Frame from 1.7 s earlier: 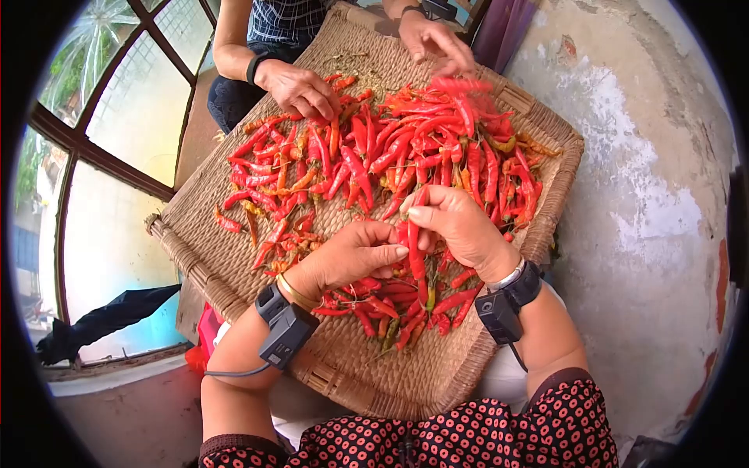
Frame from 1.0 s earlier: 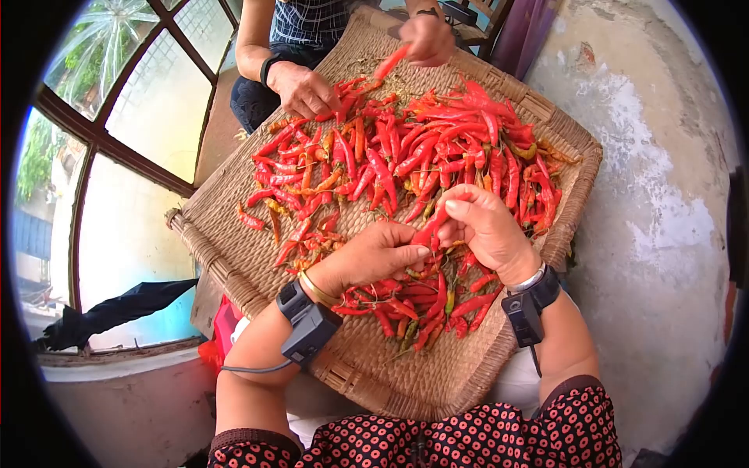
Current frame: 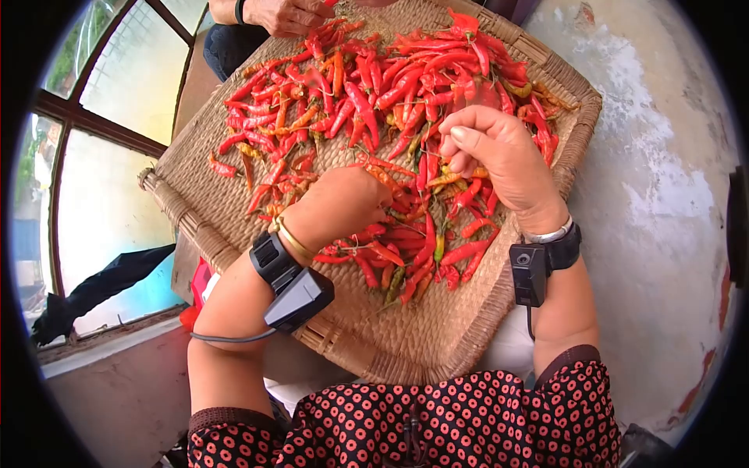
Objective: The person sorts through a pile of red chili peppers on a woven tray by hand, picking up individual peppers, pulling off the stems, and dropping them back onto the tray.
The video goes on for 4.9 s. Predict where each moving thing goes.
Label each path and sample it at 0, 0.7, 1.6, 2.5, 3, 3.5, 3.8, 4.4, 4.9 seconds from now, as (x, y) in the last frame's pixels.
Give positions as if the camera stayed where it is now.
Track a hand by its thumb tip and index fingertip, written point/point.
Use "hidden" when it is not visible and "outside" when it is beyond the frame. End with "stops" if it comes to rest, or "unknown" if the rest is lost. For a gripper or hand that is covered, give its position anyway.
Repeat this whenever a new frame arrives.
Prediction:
red chili pepper: hidden (384, 201) (393, 233) hidden hidden hidden hidden hidden hidden
red chili pepper: hidden hidden hidden (406, 222) (424, 224) (443, 191) hidden hidden hidden
red chili pepper: hidden hidden hidden hidden hidden hidden hidden (418, 233) (408, 217)
left hand: (378, 214)/(378, 205) (393, 259)/(393, 247) (368, 211)/(377, 212) (408, 236)/(386, 228) (419, 234)/(420, 229) (418, 213)/(407, 207) (403, 255)/(402, 236) (405, 239)/(405, 225) (393, 228)/(391, 237)
right hand: (454, 131)/(443, 134) (443, 192)/(435, 199) (412, 259)/(401, 239) (466, 170)/(455, 173) (427, 210)/(425, 205) (451, 170)/(445, 179) (441, 186)/(434, 189) (425, 220)/(431, 218) (462, 221)/(466, 225)

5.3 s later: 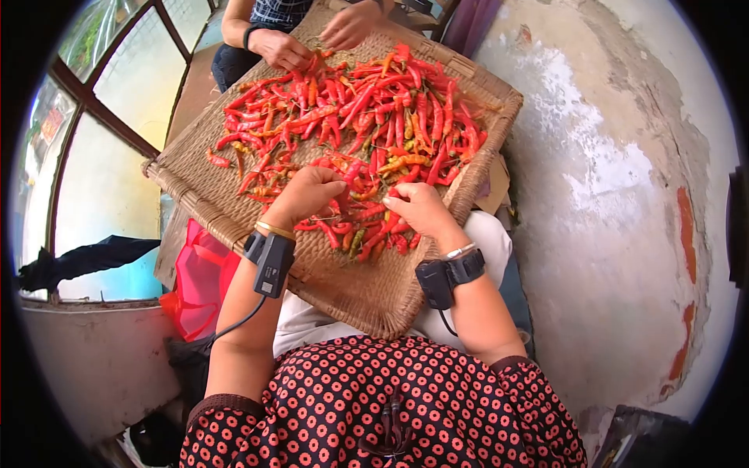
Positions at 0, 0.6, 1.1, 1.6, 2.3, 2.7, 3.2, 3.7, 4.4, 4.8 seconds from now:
red chili pepper: hidden hidden (392, 209) (369, 157) hidden hidden hidden hidden hidden hidden
left hand: (344, 183)/(345, 194) (335, 125)/(332, 116) (378, 218)/(379, 210) (365, 170)/(365, 176) (347, 184)/(345, 178) (313, 117)/(316, 113) (323, 179)/(315, 167) (362, 212)/(363, 202) (332, 188)/(338, 174) (336, 185)/(334, 178)
right hand: (386, 202)/(396, 206) (390, 200)/(395, 203) (391, 195)/(390, 197) (406, 179)/(399, 178) (392, 193)/(389, 191) (392, 200)/(387, 197) (390, 202)/(387, 199) (399, 187)/(395, 187) (399, 184)/(394, 184) (392, 196)/(390, 189)

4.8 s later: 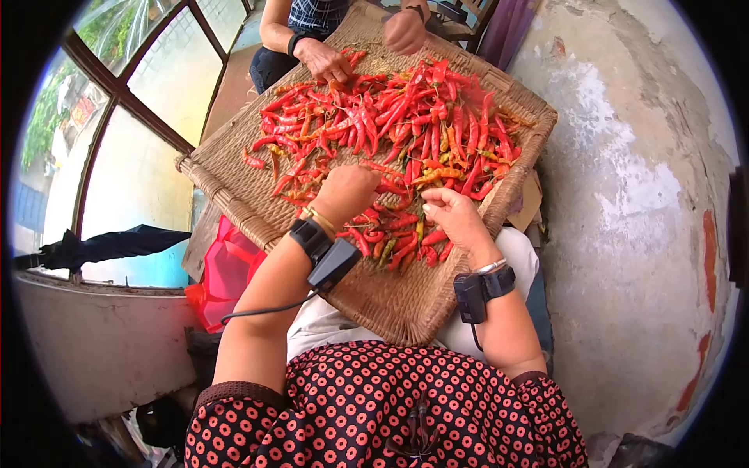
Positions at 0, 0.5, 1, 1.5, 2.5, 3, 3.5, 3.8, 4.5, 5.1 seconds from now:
red chili pepper: hidden hidden hidden hidden hidden hidden hidden (372, 216) (389, 212) hidden
left hand: (370, 193)/(368, 186) (376, 194)/(375, 184) (373, 150)/(381, 133) (353, 157)/(353, 156) (438, 248)/(429, 235) (413, 213)/(409, 211) (373, 194)/(369, 183) (366, 215)/(370, 205) (391, 188)/(392, 188) (324, 106)/(332, 111)
right hand: (424, 208)/(423, 201) (425, 210)/(420, 207) (436, 193)/(430, 194) (436, 192)/(430, 195) (459, 181)/(449, 181) (424, 209)/(423, 206) (431, 200)/(427, 201) (429, 201)/(425, 202) (416, 221)/(410, 200) (422, 207)/(424, 216)

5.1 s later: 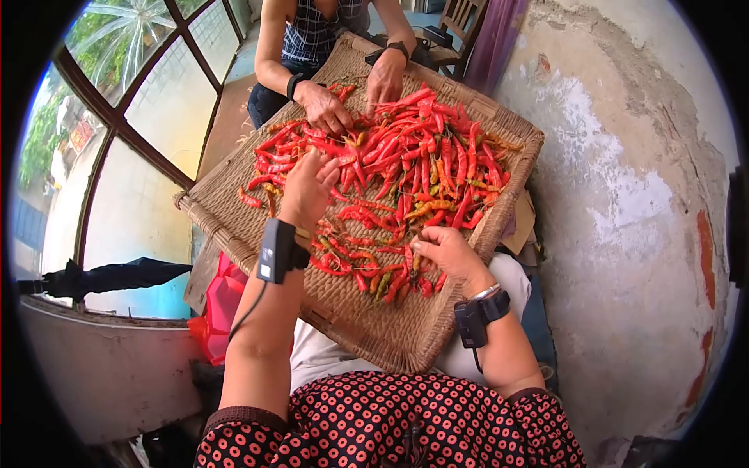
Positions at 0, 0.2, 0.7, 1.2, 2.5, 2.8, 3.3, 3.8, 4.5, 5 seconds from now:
small orange chili pepper: (415, 259) (418, 246) (378, 182) hidden hidden hidden hidden hidden hidden hidden
handful of red chili peppers: hidden hidden hidden hidden (429, 137) (440, 123) (433, 122) (424, 138) (401, 246) (388, 255)
left hand: (314, 148)/(323, 153) (393, 213)/(398, 210) (374, 189)/(374, 204) (407, 255)/(410, 244) (349, 165)/(357, 171) (450, 159)/(448, 121) (447, 149)/(433, 119) (425, 168)/(427, 143) (398, 274)/(399, 245) (399, 236)/(407, 221)
right hand: (414, 243)/(416, 251) (419, 237)/(417, 242) (442, 214)/(434, 219) (457, 211)/(448, 211) (452, 210)/(444, 213) (451, 212)/(443, 214) (449, 214)/(440, 215) (456, 211)/(448, 214) (450, 214)/(442, 215) (429, 227)/(423, 224)

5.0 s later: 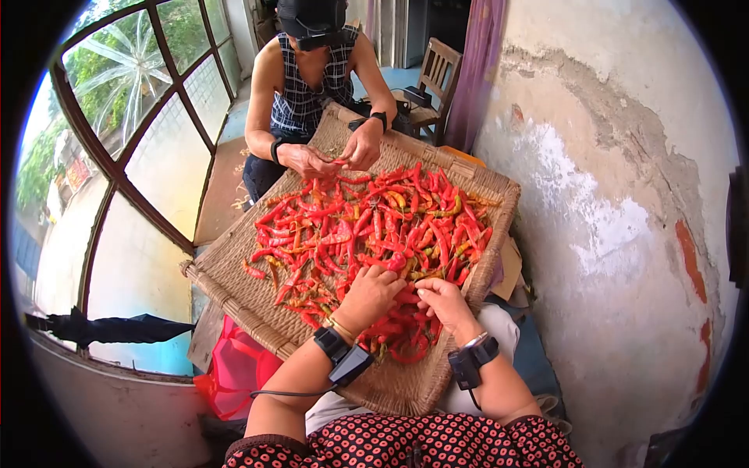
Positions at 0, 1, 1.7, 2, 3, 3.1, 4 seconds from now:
left hand: (394, 301)/(399, 287) (347, 235)/(339, 220) (400, 297)/(400, 285) (399, 300)/(401, 287) (373, 262)/(366, 247) (397, 295)/(395, 280) (397, 292)/(393, 297)
right hand: (420, 291)/(415, 287) (434, 280)/(427, 279) (416, 301)/(411, 294) (416, 298)/(411, 292) (420, 293)/(417, 286) (417, 296)/(414, 289) (423, 290)/(419, 281)

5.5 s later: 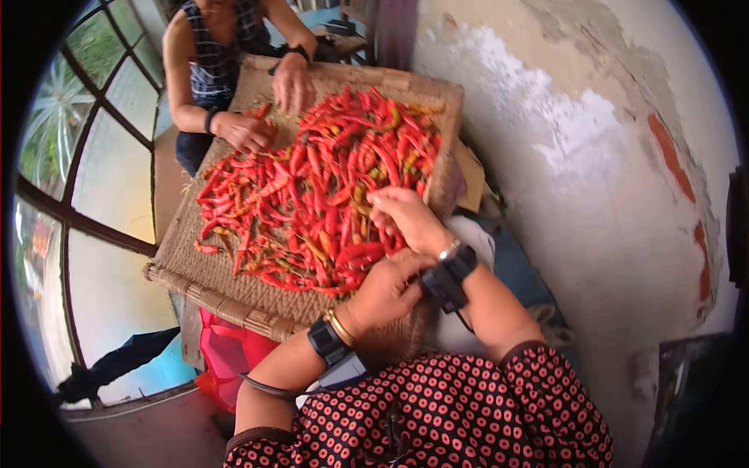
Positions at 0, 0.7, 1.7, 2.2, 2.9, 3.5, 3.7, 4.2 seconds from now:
yellow-orange chili pepper: hidden (366, 195) (360, 204) (352, 209) (350, 191) (366, 212) (318, 208) hidden
left hand: (424, 285)/(435, 266) (430, 281)/(422, 269) (351, 232)/(348, 225) (348, 219)/(345, 212) (356, 235)/(356, 241) (351, 230)/(355, 221) (310, 202)/(326, 205) (304, 182)/(305, 176)
right hand: (375, 197)/(368, 202) (379, 178)/(377, 166) (359, 208)/(364, 205) (349, 223)/(341, 195) (355, 192)/(345, 180) (381, 187)/(363, 187) (355, 197)/(346, 194) (366, 219)/(352, 213)

